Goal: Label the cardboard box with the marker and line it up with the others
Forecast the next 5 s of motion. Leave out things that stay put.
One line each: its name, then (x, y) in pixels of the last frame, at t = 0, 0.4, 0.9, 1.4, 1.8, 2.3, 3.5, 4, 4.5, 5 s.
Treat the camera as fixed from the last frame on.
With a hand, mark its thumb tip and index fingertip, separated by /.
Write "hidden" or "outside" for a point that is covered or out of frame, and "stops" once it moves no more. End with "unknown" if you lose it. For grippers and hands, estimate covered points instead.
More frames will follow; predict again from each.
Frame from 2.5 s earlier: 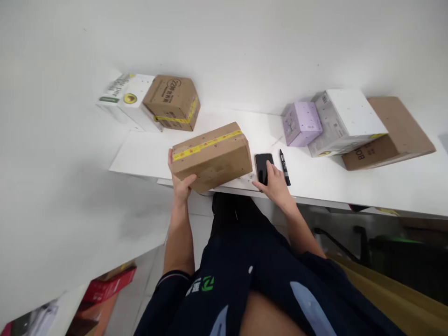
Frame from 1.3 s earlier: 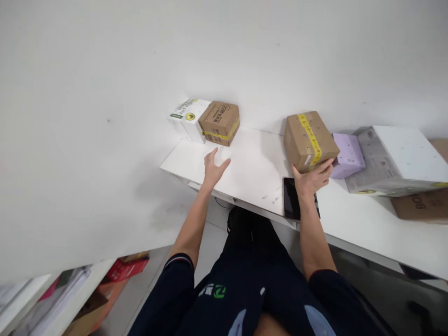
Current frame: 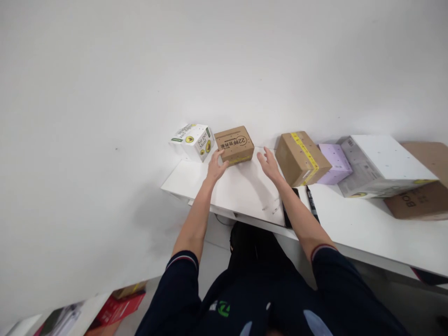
small printed cardboard box with yellow tape: (234, 146) (238, 169) (250, 201) (250, 202) (250, 207) (255, 205) (254, 200) (257, 198) stops
black marker: (312, 204) (312, 204) (312, 204) (312, 204) (312, 204) (312, 204) (312, 204) (315, 200) (323, 207) (285, 200)
left hand: (227, 162)/(224, 151) (225, 187)/(215, 174) (221, 212)/(226, 207) (232, 211)/(225, 212) (236, 221)/(225, 204) (236, 219)/(227, 210) unknown
right hand: (257, 153)/(261, 149) (259, 178)/(257, 178) (277, 210)/(272, 204) (269, 215)/(270, 201) (271, 223)/(273, 203) (275, 216)/(275, 207) (271, 223)/(277, 207) (309, 206)/(310, 198) (325, 205)/(317, 200) (280, 196)/(279, 193)

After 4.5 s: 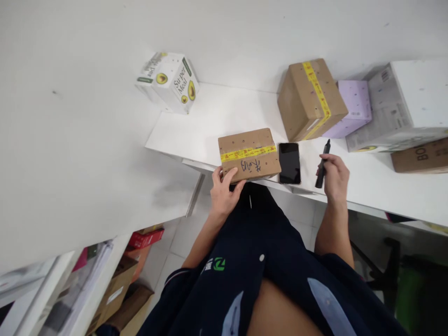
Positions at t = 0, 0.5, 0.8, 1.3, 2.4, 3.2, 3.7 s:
small printed cardboard box with yellow tape: (249, 155) (245, 156) (243, 154) (240, 153) (243, 148) (244, 153) (244, 153)
black smartphone: (289, 163) (289, 163) (289, 163) (289, 163) (289, 163) (288, 158) (289, 173)
black marker: (323, 164) (287, 156) (260, 152) (246, 145) (314, 167) (294, 170) (294, 170)
left hand: (242, 180)/(235, 170) (252, 179)/(245, 166) (252, 179)/(245, 166) (253, 178)/(243, 164) (252, 170)/(241, 156) (260, 196)/(265, 192) (275, 193)/(281, 176)
right hand: (323, 162)/(316, 156) (275, 153)/(274, 148) (249, 146)/(244, 142) (234, 144)/(238, 147) (315, 157)/(313, 147) (276, 172)/(292, 154) (283, 189)/(303, 162)

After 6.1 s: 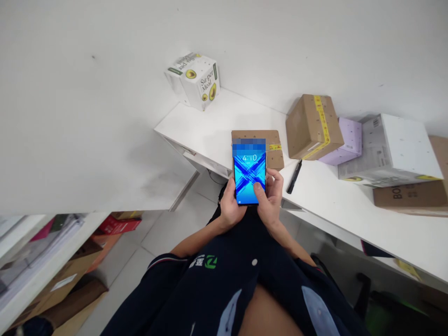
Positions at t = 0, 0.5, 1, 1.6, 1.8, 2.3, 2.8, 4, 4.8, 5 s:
small printed cardboard box with yellow tape: (259, 147) (259, 147) (259, 147) (259, 147) (257, 151) (246, 144) (257, 125) (293, 116) stops
black smartphone: (249, 172) (248, 172) (253, 173) (296, 175) (283, 172) (276, 169) stops
white Super Meal avocado carton: (200, 82) (200, 82) (200, 82) (200, 82) (200, 82) (200, 82) (200, 82) (202, 77) (245, 157) (245, 158)
right hand: (256, 184)/(266, 172) (255, 184)/(265, 172) (257, 190)/(270, 170) (281, 186)/(301, 175) (275, 178)/(292, 170) (266, 170)/(276, 165) (267, 137)/(274, 127) (260, 176)/(256, 174) (268, 172)/(268, 163) (268, 170)/(266, 162)

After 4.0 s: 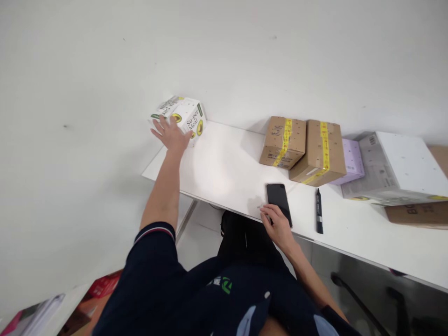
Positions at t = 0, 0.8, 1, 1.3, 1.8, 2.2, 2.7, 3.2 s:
white Super Meal avocado carton: (188, 119) (245, 204) (245, 205) (244, 212) (250, 217) (248, 216) (244, 204) (248, 207)
left hand: (195, 131)/(173, 117) (230, 223)/(214, 193) (232, 222)/(210, 194) (219, 221)/(212, 197) (228, 229)/(221, 209) (231, 227)/(221, 209) (235, 224)/(217, 198) (236, 219)/(235, 207)
right hand: (263, 213)/(259, 210) (272, 213)/(270, 198) (272, 213)/(267, 198) (277, 218)/(269, 199) (274, 226)/(271, 224) (268, 226)/(267, 217) (266, 213)/(269, 201) (265, 218)/(266, 202)

